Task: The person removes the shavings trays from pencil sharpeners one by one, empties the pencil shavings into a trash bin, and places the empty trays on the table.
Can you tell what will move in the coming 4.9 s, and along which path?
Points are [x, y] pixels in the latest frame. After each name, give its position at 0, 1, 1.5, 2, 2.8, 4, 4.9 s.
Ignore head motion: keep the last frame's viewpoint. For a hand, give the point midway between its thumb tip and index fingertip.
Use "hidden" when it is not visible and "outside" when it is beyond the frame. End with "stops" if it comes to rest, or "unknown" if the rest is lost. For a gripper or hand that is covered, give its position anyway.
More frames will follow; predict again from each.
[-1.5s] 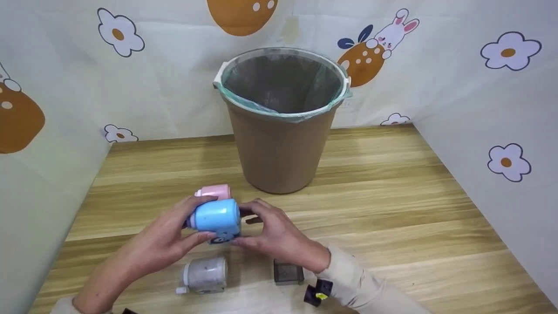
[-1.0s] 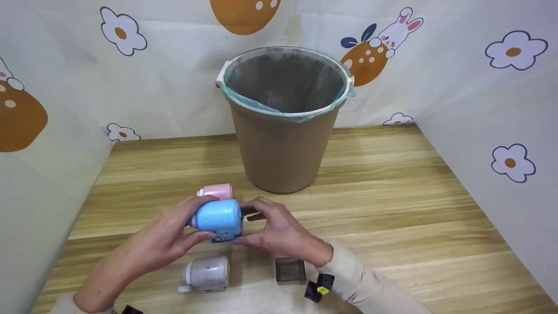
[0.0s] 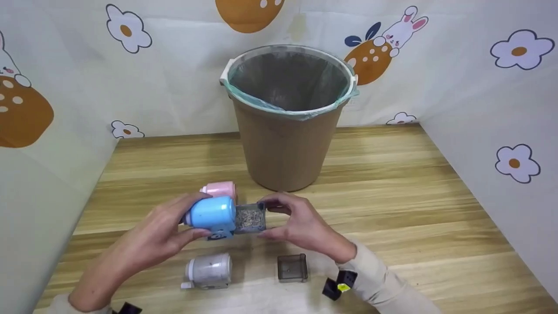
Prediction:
blue pencil sharpener: [212, 215] [215, 216] [214, 217] [216, 219] [215, 227] [213, 232] [213, 233]
translucent blue shavings tray: [250, 218] [259, 217] [265, 210] [272, 203] [275, 194] [287, 161] [292, 95]
left hand: [207, 218] [212, 219] [211, 221] [214, 223] [212, 229] [210, 233] [210, 235]
right hand: [256, 223] [266, 221] [272, 213] [279, 206] [283, 198] [298, 162] [302, 102]

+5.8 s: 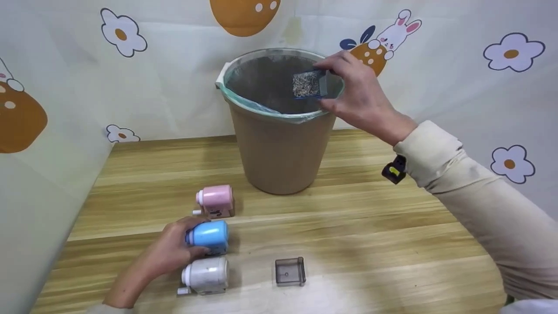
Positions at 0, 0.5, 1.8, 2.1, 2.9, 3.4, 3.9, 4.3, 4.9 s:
translucent blue shavings tray: [310, 85] [309, 82] [309, 73] [307, 72] [323, 83] [322, 89] [320, 106] [317, 127] [310, 152]
right hand: [314, 86] [309, 85] [305, 92] [309, 86] [320, 81] [330, 89] [328, 105] [326, 128] [316, 157]

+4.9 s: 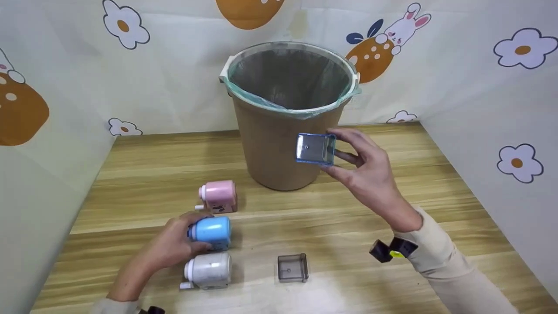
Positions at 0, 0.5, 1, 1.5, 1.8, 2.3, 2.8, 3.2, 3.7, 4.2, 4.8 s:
translucent blue shavings tray: [315, 148] [303, 173] [297, 188] [294, 201] [291, 206] [289, 214] [288, 220] [288, 227] [286, 233] stops
right hand: [321, 153] [309, 178] [303, 194] [299, 205] [296, 211] [294, 219] [293, 225] [293, 230] [291, 236] stops

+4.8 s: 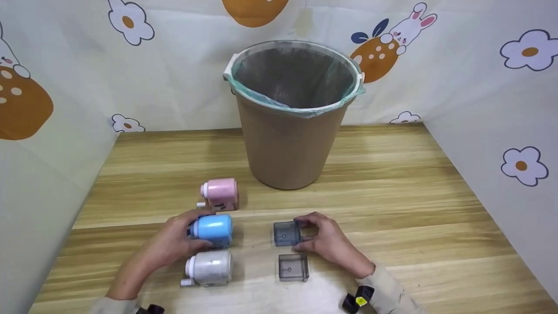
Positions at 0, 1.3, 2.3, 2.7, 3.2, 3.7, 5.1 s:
pink pencil sharpener: [221, 193] [221, 193] [222, 192] [223, 192] [222, 188] [221, 184] [229, 179]
left hand: [211, 230] [208, 201] [220, 192] [218, 192] [218, 187] [218, 184] [227, 179]
right hand: [290, 237] [291, 236] [295, 225] [291, 220] [277, 213] [270, 206] [243, 190]

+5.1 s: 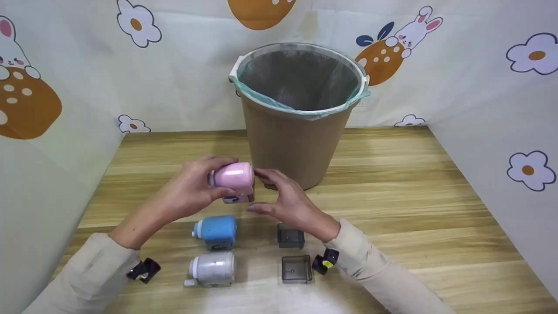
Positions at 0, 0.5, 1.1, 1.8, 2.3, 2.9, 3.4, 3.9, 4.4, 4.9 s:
pink pencil sharpener: [234, 181] [234, 183] [240, 187] [242, 192] [249, 193] [244, 195] [237, 192] [232, 189] [229, 190] [225, 195]
translucent pink shavings tray: hidden hidden hidden [260, 201] [267, 201] [278, 202] [289, 201] [297, 205] [306, 197] [317, 190]
left hand: [231, 181] [233, 185] [237, 188] [238, 192] [245, 192] [241, 194] [235, 191] [230, 188] [225, 188] [223, 194]
right hand: [247, 191] [241, 193] [246, 196] [251, 200] [260, 201] [282, 202] [293, 204] [301, 210] [312, 203] [322, 196]

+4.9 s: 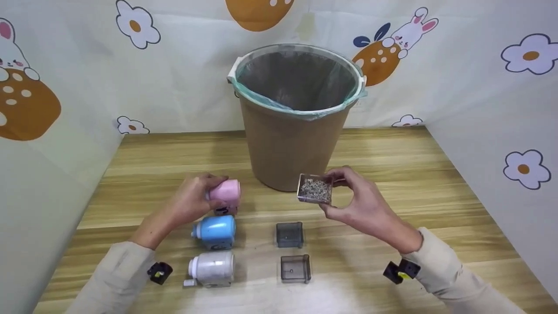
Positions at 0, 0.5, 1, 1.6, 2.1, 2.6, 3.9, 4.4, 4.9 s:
translucent pink shavings tray: [315, 189] [316, 188] [317, 170] [328, 144] [333, 116] [329, 92] [324, 79] [323, 82] [324, 84]
left hand: [222, 194] [221, 198] [221, 202] stops
right hand: [320, 196] [321, 193] [322, 176] [331, 148] [336, 122] [334, 98] [325, 82] [321, 84] [319, 83]

